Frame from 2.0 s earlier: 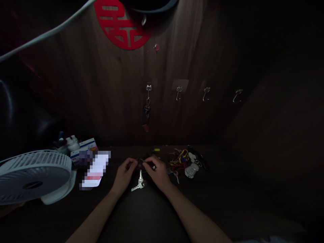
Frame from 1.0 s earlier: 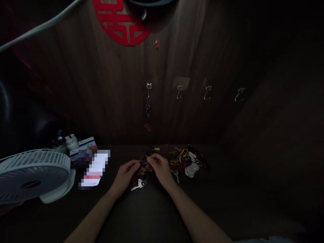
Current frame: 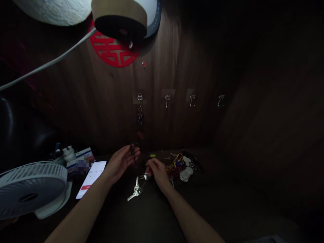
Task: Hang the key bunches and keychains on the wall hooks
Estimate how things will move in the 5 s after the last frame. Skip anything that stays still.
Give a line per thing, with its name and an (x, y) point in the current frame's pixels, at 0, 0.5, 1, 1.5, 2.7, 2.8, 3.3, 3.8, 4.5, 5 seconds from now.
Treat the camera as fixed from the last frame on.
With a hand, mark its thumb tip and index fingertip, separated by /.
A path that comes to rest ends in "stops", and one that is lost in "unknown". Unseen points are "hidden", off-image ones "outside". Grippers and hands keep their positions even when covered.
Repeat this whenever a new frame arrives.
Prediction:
dark keychain with large ring and red tag: (133, 153) (139, 135) (141, 119) (141, 122) stops
left hand: (130, 147)/(135, 146) (137, 128)/(139, 126) (139, 109)/(140, 110) (139, 116)/(139, 116) (138, 168)/(139, 164) (141, 174)/(144, 167) (139, 179)/(142, 179) (133, 172)/(135, 172) (137, 177)/(142, 175) (141, 176)/(144, 172)
right hand: (148, 160)/(147, 166) (148, 160)/(147, 167) (149, 159)/(148, 166) (150, 158)/(149, 165) (177, 151)/(173, 153) (183, 151)/(179, 153) (178, 151)/(175, 153) (150, 166)/(148, 167) (142, 176)/(141, 177) (145, 165)/(146, 169)

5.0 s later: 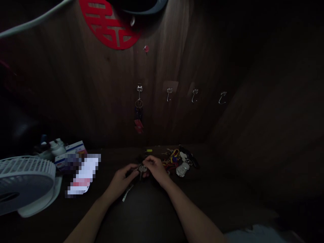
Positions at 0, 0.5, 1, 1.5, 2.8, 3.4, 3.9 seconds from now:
small keys with yellow tag: (149, 150) (149, 150) (149, 150) (148, 150) (138, 162) (136, 165) (140, 169)
left hand: (138, 172)/(141, 168) (135, 165)/(140, 167) (125, 161)/(126, 170) (127, 164)/(127, 170) (130, 166)/(131, 164) (134, 164)/(135, 166) (134, 162)/(138, 163)
right hand: (142, 161)/(144, 165) (144, 159)/(143, 164) (151, 155)/(150, 157) (151, 159)/(149, 148) (140, 160)/(138, 161) (138, 165)/(137, 165) (139, 162)/(140, 164)

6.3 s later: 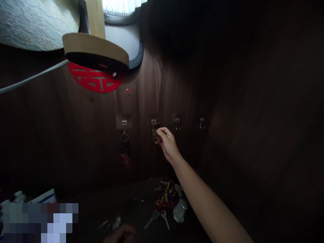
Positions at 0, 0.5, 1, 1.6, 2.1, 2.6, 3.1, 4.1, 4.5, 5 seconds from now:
silver key bunch: (114, 223) (114, 223) (114, 223) (114, 223) (93, 223) (90, 225) (93, 231) stops
small dark key bunch: hidden hidden hidden hidden (131, 210) (131, 210) (125, 214) (125, 218) (121, 218) (124, 218)
right hand: (157, 131)/(158, 132) (155, 134)/(155, 136) (155, 158)/(153, 159) (145, 199)/(142, 200) (143, 208)/(135, 199) (138, 210)/(130, 206) (131, 211)/(126, 207) (132, 209)/(126, 209) (126, 223)/(124, 213) (129, 217)/(128, 218)

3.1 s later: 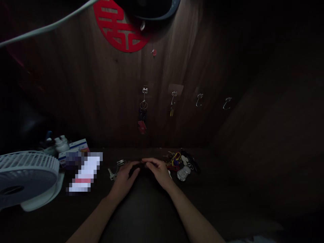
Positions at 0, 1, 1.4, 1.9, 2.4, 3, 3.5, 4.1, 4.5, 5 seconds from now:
small dark key bunch: (141, 164) (141, 166) (139, 165) (141, 166) (143, 163) (147, 164) (154, 160) (174, 117) (175, 111) (171, 110)
left hand: (138, 169)/(141, 163) (138, 164)/(142, 168) (137, 162)/(141, 168) (138, 163)/(142, 172) (134, 159)/(142, 167) (145, 171)/(146, 167) (145, 172)/(148, 172) (146, 173)/(149, 174) stops
right hand: (146, 163)/(142, 160) (147, 162)/(143, 161) (142, 168)/(141, 163) (144, 166)/(143, 167) (148, 163)/(146, 164) (148, 159)/(149, 161) (154, 156)/(155, 158) (176, 114)/(175, 116) (177, 106)/(176, 108) (173, 118)/(173, 120)

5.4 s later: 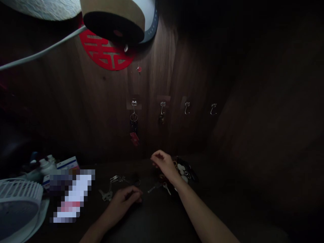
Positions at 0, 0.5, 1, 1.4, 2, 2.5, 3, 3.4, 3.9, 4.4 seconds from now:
left hand: (140, 191)/(142, 197) (120, 176)/(124, 180) (122, 177)/(126, 181) (126, 181)/(130, 178) (134, 186)/(137, 182) (128, 177)/(134, 177) (127, 177)/(131, 175) (132, 182)/(133, 175) (132, 181)/(134, 177) (130, 179)/(135, 178)
right hand: (152, 157)/(152, 158) (144, 178)/(140, 177) (141, 184)/(136, 184) (137, 181)/(135, 184) (138, 175)/(137, 176) (137, 176)/(134, 174) (139, 177)/(136, 172) (136, 180)/(137, 174) (135, 178)/(138, 175) (137, 175)/(140, 174)

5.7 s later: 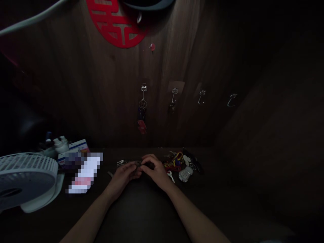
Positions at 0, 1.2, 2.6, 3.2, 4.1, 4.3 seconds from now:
small dark brass key bunch: (139, 165) (162, 143) (173, 111) (169, 111) stops
left hand: (138, 166)/(140, 164) (140, 167)/(142, 167) (141, 166)/(143, 168) (141, 168)/(143, 168) (114, 156)/(117, 156) (112, 157)/(113, 154)
right hand: (142, 166)/(142, 165) (164, 138)/(164, 140) (177, 107)/(176, 107) (167, 139)/(165, 138) (150, 164)/(146, 164) (150, 166)/(146, 166)

